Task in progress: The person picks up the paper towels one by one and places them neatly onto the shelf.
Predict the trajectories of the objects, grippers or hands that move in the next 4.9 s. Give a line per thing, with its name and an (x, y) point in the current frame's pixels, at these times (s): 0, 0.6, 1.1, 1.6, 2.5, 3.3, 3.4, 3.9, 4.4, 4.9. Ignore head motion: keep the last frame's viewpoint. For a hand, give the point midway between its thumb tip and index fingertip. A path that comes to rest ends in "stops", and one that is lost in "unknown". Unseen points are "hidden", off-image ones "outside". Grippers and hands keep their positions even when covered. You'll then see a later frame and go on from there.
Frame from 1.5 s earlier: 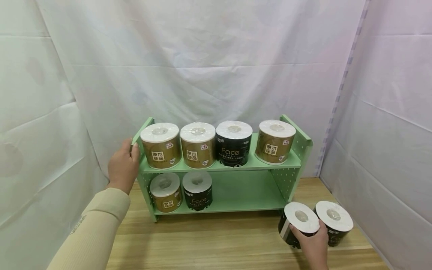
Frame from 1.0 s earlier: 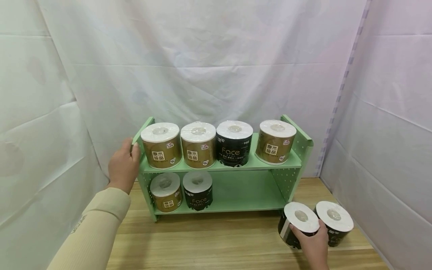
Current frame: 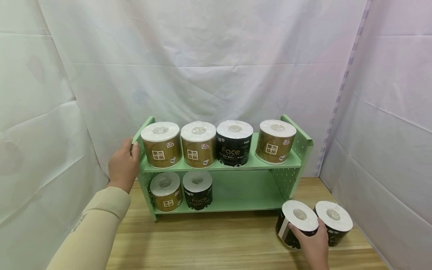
black-wrapped paper roll: (297, 223) (294, 221) (290, 219) (284, 215) (271, 207) (261, 203) (260, 202) (255, 200) (251, 197) (248, 195)
right hand: (305, 223) (300, 220) (298, 218) (292, 215) (274, 204) (266, 200) (265, 199) (258, 196) (254, 194) (251, 191)

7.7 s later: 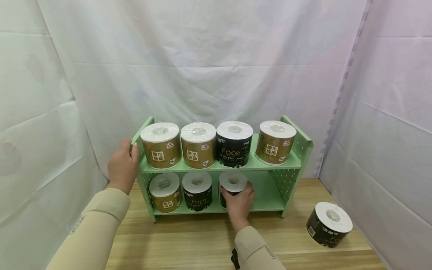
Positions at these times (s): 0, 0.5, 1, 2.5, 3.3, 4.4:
right hand: (235, 186) (233, 185) (233, 185) (236, 190) (245, 198) (276, 204)

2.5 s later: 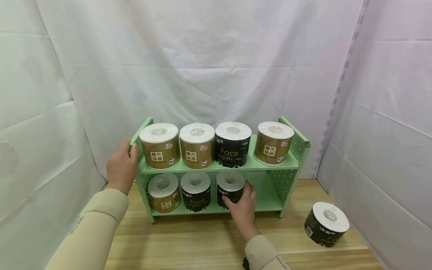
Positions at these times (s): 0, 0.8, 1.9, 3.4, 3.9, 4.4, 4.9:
right hand: (235, 190) (243, 198) (274, 204) (306, 212) (315, 211) (324, 211) (329, 214)

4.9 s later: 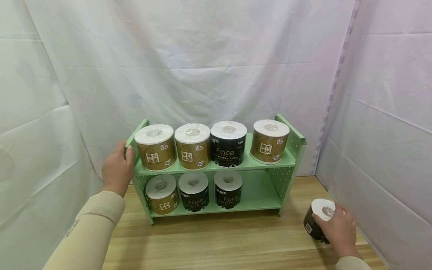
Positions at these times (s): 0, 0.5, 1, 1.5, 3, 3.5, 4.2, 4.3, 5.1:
black-wrapped paper roll: (325, 221) (325, 221) (325, 221) (325, 221) (325, 221) (322, 220) (322, 220) (321, 220) (314, 219)

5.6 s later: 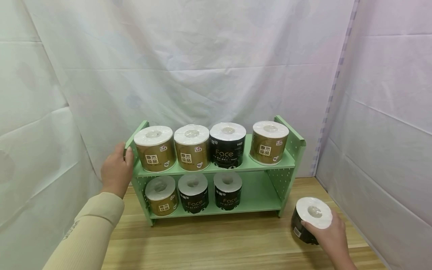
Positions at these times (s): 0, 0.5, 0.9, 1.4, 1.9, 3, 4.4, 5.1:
black-wrapped paper roll: (311, 220) (306, 219) (301, 217) (293, 216) (286, 214) (271, 200) (263, 190) (262, 189)
right hand: (317, 218) (312, 218) (307, 216) (299, 215) (290, 212) (274, 197) (264, 186) (265, 183)

